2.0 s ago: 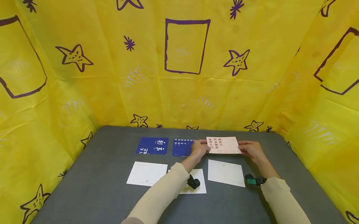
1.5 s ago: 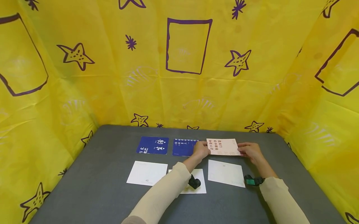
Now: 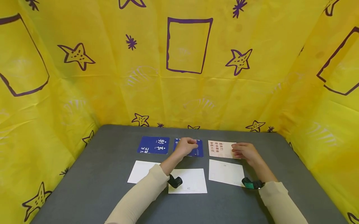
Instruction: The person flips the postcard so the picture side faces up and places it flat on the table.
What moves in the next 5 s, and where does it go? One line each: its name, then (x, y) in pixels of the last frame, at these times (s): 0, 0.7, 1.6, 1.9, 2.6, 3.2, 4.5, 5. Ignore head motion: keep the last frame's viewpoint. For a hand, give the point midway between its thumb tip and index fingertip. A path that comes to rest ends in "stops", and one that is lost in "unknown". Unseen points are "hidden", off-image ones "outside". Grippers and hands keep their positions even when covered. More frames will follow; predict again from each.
left hand: (195, 146) (173, 148) (154, 153) (145, 158) (136, 163) (133, 165) stops
right hand: (231, 147) (211, 150) (179, 161) (172, 164) (162, 172) (161, 172) (165, 170) (167, 168)

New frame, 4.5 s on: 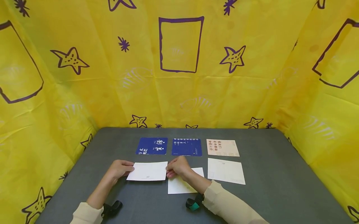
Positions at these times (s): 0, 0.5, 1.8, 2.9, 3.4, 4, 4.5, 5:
pink postcard with four columns of red and gray text: (148, 171) (149, 170) (151, 163) (153, 157) (154, 156) (153, 159) (150, 164) (147, 168)
left hand: (130, 169) (131, 167) (132, 161) (133, 157) (134, 159) (133, 160) (130, 166) (127, 170)
right hand: (163, 171) (165, 169) (166, 161) (169, 154) (169, 156) (167, 159) (164, 165) (160, 171)

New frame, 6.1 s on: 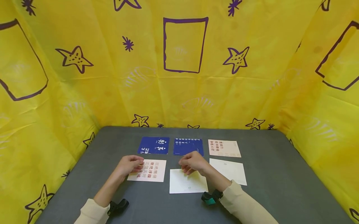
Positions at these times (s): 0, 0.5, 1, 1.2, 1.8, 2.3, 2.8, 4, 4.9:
white postcard with dark text: (188, 181) (188, 181) (188, 181) (188, 181) (188, 181) (187, 179) (186, 176) (187, 173) (189, 169)
left hand: (140, 163) (157, 170) (163, 177) (164, 178) (168, 181) (168, 180) (166, 178) (167, 172) (168, 171)
right hand: (177, 166) (191, 166) (199, 170) (201, 172) (201, 171) (202, 172) (201, 172) (202, 170) (203, 166)

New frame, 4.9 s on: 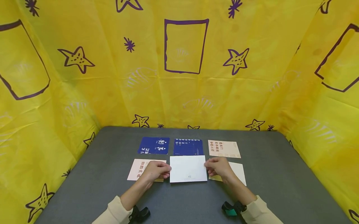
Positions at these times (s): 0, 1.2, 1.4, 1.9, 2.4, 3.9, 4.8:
white postcard with dark text: (188, 169) (188, 162) (188, 161) (188, 164) (188, 168) (188, 176) (188, 176)
left hand: (168, 170) (167, 162) (167, 161) (168, 164) (168, 167) (169, 172) (179, 162)
right hand: (203, 166) (204, 161) (204, 162) (204, 165) (203, 167) (205, 174) (228, 163)

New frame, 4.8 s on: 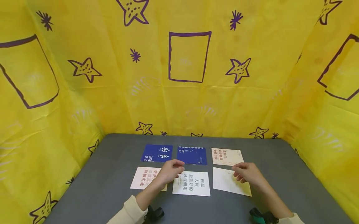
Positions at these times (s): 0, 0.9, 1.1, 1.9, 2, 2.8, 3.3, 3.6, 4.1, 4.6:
left hand: (182, 169) (207, 177) (211, 178) (218, 178) (218, 178) (216, 177) stops
right hand: (232, 171) (246, 176) (247, 178) (246, 181) (246, 181) (247, 184) stops

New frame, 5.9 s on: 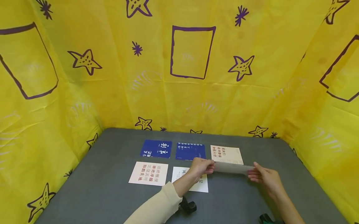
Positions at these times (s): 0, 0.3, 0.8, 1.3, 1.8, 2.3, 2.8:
red postcard with white back: (233, 168) (233, 171) (231, 171) (230, 174) (230, 175) stops
left hand: (214, 165) (214, 168) (212, 168) (212, 174) (210, 176) stops
right hand: (249, 168) (247, 172) (247, 173) (247, 175) (247, 176) stops

